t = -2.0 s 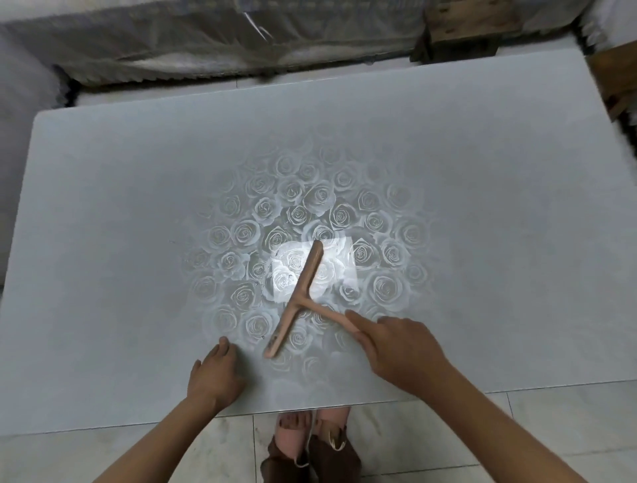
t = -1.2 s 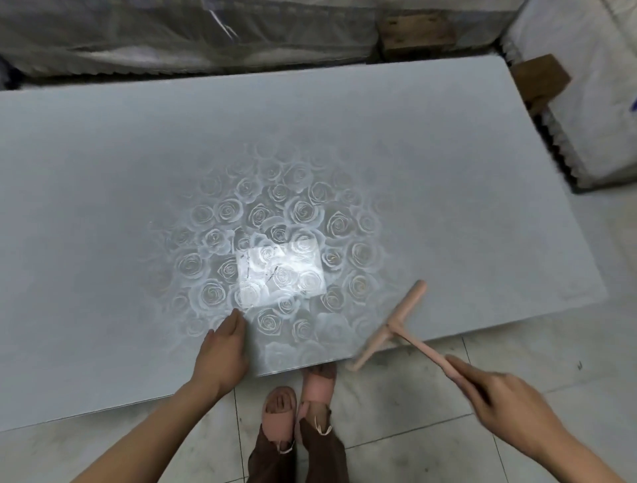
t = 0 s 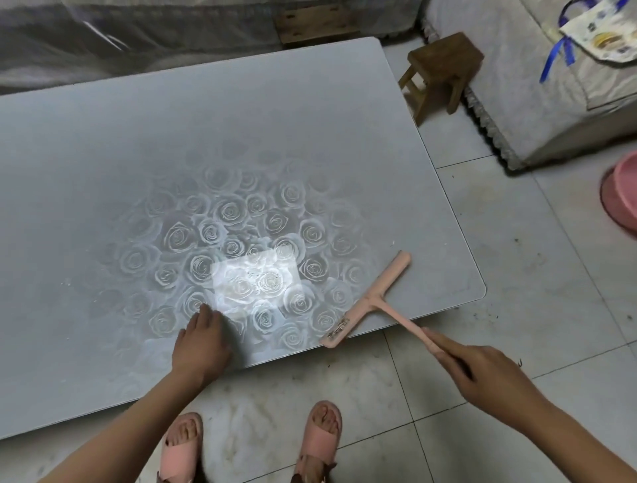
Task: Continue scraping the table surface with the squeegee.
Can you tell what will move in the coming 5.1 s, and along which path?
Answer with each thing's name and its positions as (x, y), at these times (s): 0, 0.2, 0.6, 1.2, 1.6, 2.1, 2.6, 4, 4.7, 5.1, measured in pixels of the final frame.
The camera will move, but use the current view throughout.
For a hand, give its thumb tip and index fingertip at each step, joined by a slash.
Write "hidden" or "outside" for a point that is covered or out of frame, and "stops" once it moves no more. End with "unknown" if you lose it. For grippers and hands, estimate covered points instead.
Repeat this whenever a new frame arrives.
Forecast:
pink squeegee: (377, 302) (382, 302) (416, 286) (454, 284) (466, 260) (452, 281) (431, 252) (352, 211) (177, 258) (119, 293)
left hand: (221, 341)/(216, 316) (224, 338)/(214, 314) (233, 324)/(224, 314) (302, 278)/(298, 247) (334, 277)/(322, 247) (335, 267)/(315, 252) (323, 271)/(321, 240) (260, 313)/(233, 301) (163, 372)/(130, 367) (127, 405)/(121, 417)
right hand: (442, 357)/(425, 329) (459, 359)/(439, 331) (481, 342)/(463, 314) (513, 354)/(497, 324) (516, 333)/(506, 306) (516, 350)/(504, 311) (487, 273)/(469, 246) (394, 209)/(367, 201) (224, 245)/(207, 248) (177, 269)/(152, 274)

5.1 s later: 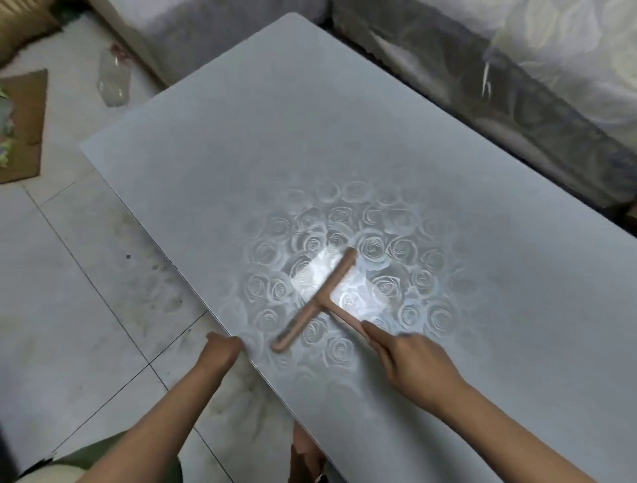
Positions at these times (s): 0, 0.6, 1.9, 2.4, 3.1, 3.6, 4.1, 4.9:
pink squeegee: (324, 302) (263, 259) outside outside outside outside (606, 362) (533, 303)
left hand: (235, 346)/(222, 342) (228, 339)/(232, 342) outside/(429, 472) outside/(448, 455) (534, 478)/(529, 442) (510, 427)/(500, 373) (480, 401)/(461, 371) (362, 366)/(342, 330)
right hand: (375, 340)/(356, 316) (309, 286)/(296, 268) outside outside outside outside outside/(630, 376) (606, 336)/(570, 314)

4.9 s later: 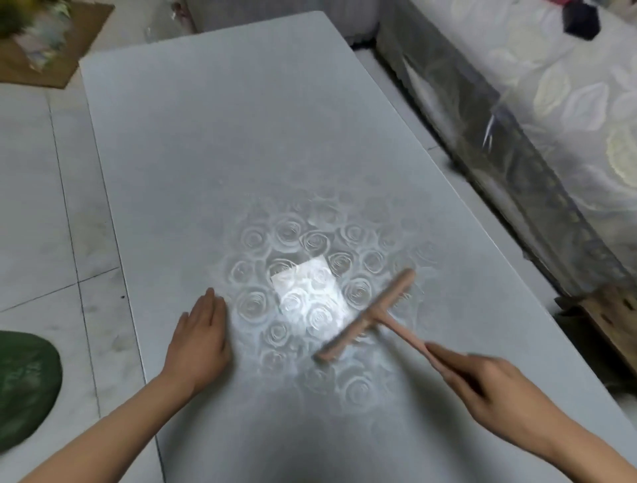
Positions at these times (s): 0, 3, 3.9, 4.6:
pink squeegee: (377, 314) (129, 274) (152, 448) (165, 323)
left hand: (216, 327)/(216, 289) (114, 422)/(103, 415) outside outside/(152, 459)
right hand: (428, 367)/(404, 335) (162, 328)/(169, 304) outside/(180, 469) (187, 362)/(189, 340)

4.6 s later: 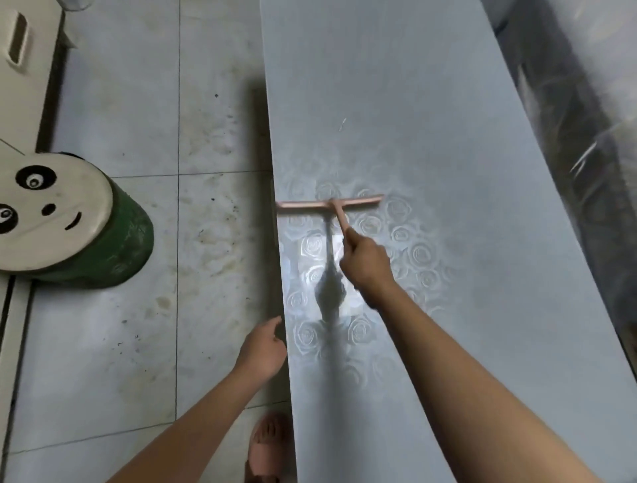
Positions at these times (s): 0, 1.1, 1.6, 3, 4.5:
pink squeegee: (336, 206) (572, 364) (603, 344) (590, 247) (456, 150)
left hand: (273, 335)/(280, 308) (441, 371)/(426, 339) (487, 373)/(448, 324) (516, 303)/(461, 270) (449, 244)/(417, 241)
right hand: (349, 239)/(344, 227) (627, 439)/(607, 410) outside/(632, 373) (634, 265)/(608, 252) (490, 161)/(464, 154)

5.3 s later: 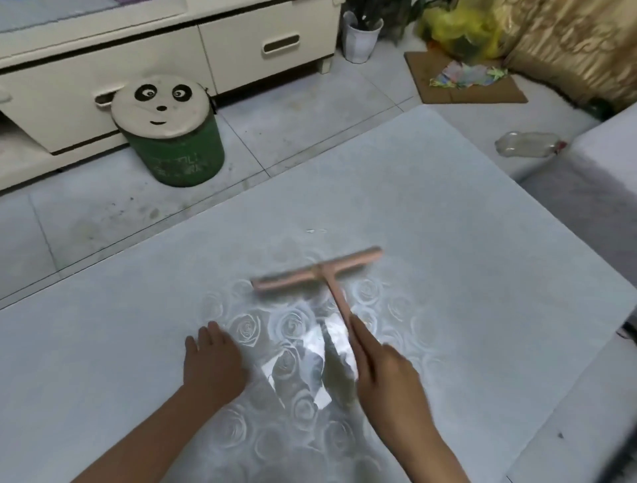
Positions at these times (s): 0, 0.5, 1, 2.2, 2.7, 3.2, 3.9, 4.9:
pink squeegee: (325, 272) (459, 387) (470, 326) (523, 304) (581, 302) (597, 250) (533, 206) (513, 169)
left hand: (244, 359)/(220, 322) (337, 380)/(317, 326) (353, 376)/(311, 326) (425, 336)/(418, 305) (466, 309)/(453, 278) (489, 284)/(447, 251) (487, 285)/(441, 252) (505, 254)/(471, 259)
right hand: (352, 343)/(346, 306) (495, 464)/(494, 414) (516, 380)/(496, 342) (566, 355)/(550, 323) outside/(621, 334) outside (571, 228)/(549, 209) (547, 178)/(522, 167)

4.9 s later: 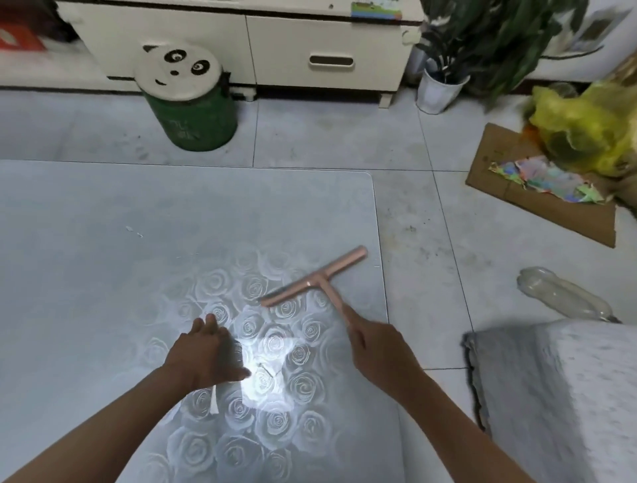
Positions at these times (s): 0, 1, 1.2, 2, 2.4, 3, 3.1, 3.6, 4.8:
pink squeegee: (320, 280) (330, 229) (319, 219) (284, 214) (227, 191) (196, 217) (195, 238) (163, 289) (258, 213)
left hand: (254, 370)/(234, 350) (309, 333)/(287, 330) (295, 341)/(270, 323) (229, 311)/(217, 316) (226, 320)/(196, 318) (193, 348)/(163, 341) (186, 358)/(153, 352) (147, 420)/(114, 414) (182, 337)/(159, 327)
right hand: (352, 317)/(337, 286) (364, 249)/(341, 231) (369, 238)/(344, 226) (319, 215)/(292, 209) (273, 202)/(246, 197) (237, 226)/(211, 220) (234, 242)/(204, 233) (206, 301)/(163, 279) (336, 205)/(307, 201)

